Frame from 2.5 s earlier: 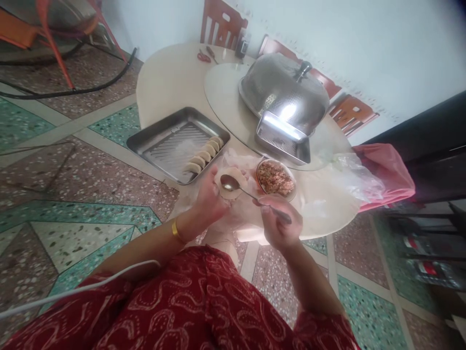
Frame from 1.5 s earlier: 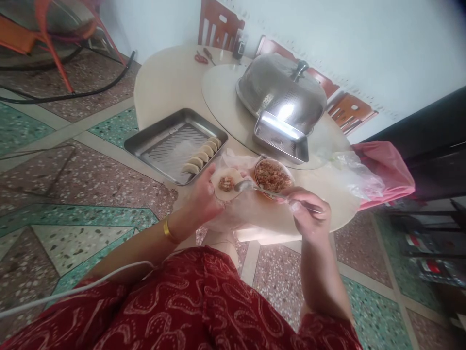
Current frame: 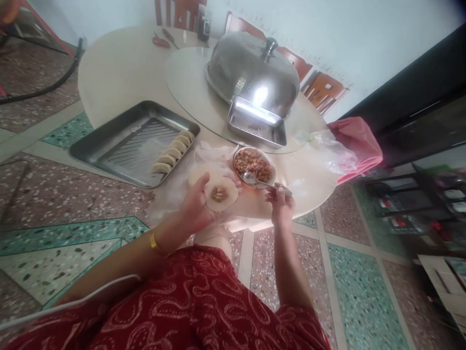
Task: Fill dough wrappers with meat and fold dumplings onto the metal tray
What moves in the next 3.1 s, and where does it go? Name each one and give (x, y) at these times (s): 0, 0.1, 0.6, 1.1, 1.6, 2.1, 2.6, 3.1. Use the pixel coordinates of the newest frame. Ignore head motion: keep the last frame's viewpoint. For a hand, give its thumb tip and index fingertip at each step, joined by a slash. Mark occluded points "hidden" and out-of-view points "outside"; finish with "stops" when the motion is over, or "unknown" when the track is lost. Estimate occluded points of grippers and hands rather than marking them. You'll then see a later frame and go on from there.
dough wrapper with meat filling: (220, 193) (221, 197) (222, 219) (221, 210) (220, 203) (218, 201) (185, 203) (96, 213)
left hand: (210, 174)/(231, 176) (213, 176)/(234, 180) (222, 194)/(234, 201) unknown
right hand: (280, 186)/(275, 184) (280, 192)/(280, 187) (232, 205)/(227, 211) (239, 196)/(235, 195) (313, 188)/(303, 183) (317, 186)/(305, 181) (220, 194)/(203, 176) (122, 189)/(92, 175)

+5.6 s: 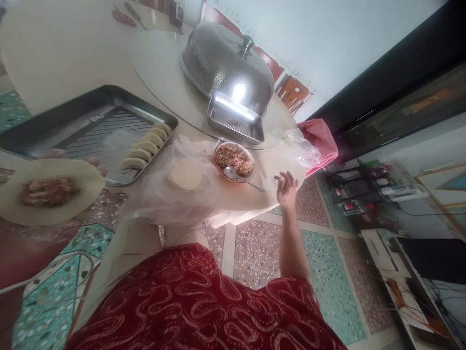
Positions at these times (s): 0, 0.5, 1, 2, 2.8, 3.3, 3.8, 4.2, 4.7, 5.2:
dough wrapper with meat filling: hidden (28, 196) outside hidden hidden outside outside outside (75, 241) (154, 220)
right hand: (281, 178)/(274, 176) (281, 184)/(275, 182) (235, 188)/(218, 168) unknown

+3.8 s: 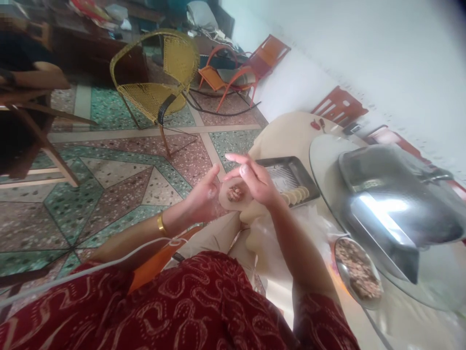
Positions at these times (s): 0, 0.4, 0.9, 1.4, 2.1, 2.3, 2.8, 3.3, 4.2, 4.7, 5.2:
dough wrapper with meat filling: (235, 193) (243, 198) (267, 223) (290, 248) (245, 221) (214, 214) (203, 211) (203, 216) (205, 214) (204, 212) (212, 203)
left hand: (219, 164)/(247, 188) (230, 171)/(259, 188) unknown
right hand: (239, 167)/(221, 159) (310, 193)/(295, 174) outside outside/(416, 346) (267, 243)/(265, 217) (224, 224)/(208, 203) (206, 196)/(188, 180) (216, 195)/(195, 194) (237, 183)/(213, 179) (249, 192)/(227, 189) (230, 212)/(230, 202)

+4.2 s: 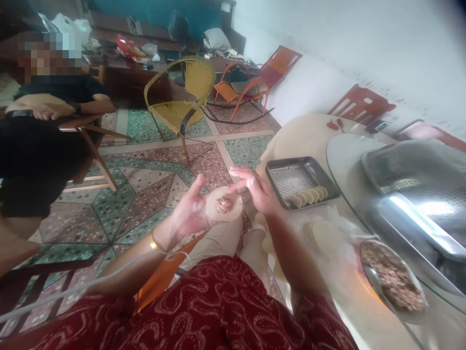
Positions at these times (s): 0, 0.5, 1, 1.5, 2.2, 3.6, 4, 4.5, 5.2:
dough wrapper with meat filling: (224, 204) (223, 203) (230, 196) (233, 200) (234, 202) (240, 201) (240, 202) (240, 203) (236, 204)
left hand: (204, 174)/(240, 190) (202, 172)/(235, 185) (211, 168)/(239, 178) (226, 175)/(245, 187) (241, 207)/(240, 210) (237, 196)/(243, 182) (234, 197)/(238, 179) (234, 199)/(233, 199) (232, 202)/(232, 204)
right hand: (251, 176)/(230, 174) (262, 184)/(242, 182) (246, 205)/(245, 195) (237, 213)/(237, 211) (231, 218)/(227, 220) (235, 207)/(231, 199) (234, 206)/(228, 202) (245, 203)/(241, 201) (241, 203)/(238, 204)

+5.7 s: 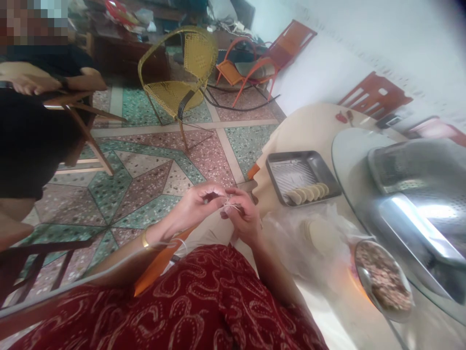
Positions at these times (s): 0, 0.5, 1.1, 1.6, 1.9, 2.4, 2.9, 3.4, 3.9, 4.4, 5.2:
left hand: (226, 199)/(225, 203) (226, 201)/(233, 202) (218, 198)/(222, 195) (220, 203)/(222, 204) (216, 202)/(220, 197) (216, 198)/(215, 202) (222, 201)/(220, 205) (222, 203)/(224, 206) (215, 208)/(216, 200) (217, 206)/(216, 198) (218, 204)/(220, 202)
right hand: (227, 207)/(225, 208) (227, 208)/(234, 200) (231, 204)/(226, 199) (228, 205)/(225, 198) (229, 206)/(225, 200) (224, 210)/(222, 203) (221, 211)/(221, 206) (220, 209)/(217, 196) (225, 205)/(220, 197) (224, 203)/(219, 196) (222, 209)/(219, 192)

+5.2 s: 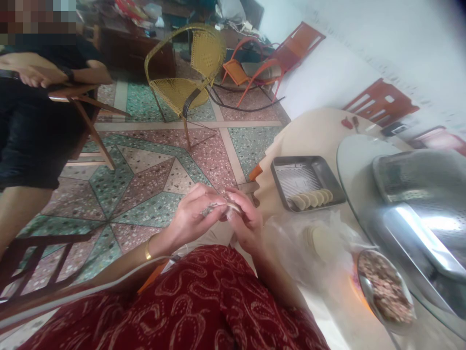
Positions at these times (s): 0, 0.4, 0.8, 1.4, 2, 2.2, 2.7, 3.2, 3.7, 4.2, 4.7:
dough wrapper with meat filling: (231, 207) (234, 209) (235, 209) (235, 205) (230, 191) (231, 192) (228, 203) (231, 201) (232, 201) stops
left hand: (225, 207)/(227, 206) (227, 207)/(229, 209) (230, 209)/(235, 209) (221, 208)/(228, 198) (228, 188)/(228, 192) (231, 189)/(235, 189) (228, 206)/(234, 200) (233, 204)/(236, 198) (238, 206)/(237, 203) (238, 205)/(243, 195) (237, 205)/(241, 202)
right hand: (228, 213)/(226, 195) (228, 213)/(228, 193) (228, 215)/(230, 191) (239, 211)/(239, 187) (238, 202)/(244, 173) (258, 196)/(253, 185) (248, 207)/(238, 200) (249, 203)/(243, 199) (250, 202)/(242, 202) (249, 207)/(234, 200) (254, 209)/(249, 203)

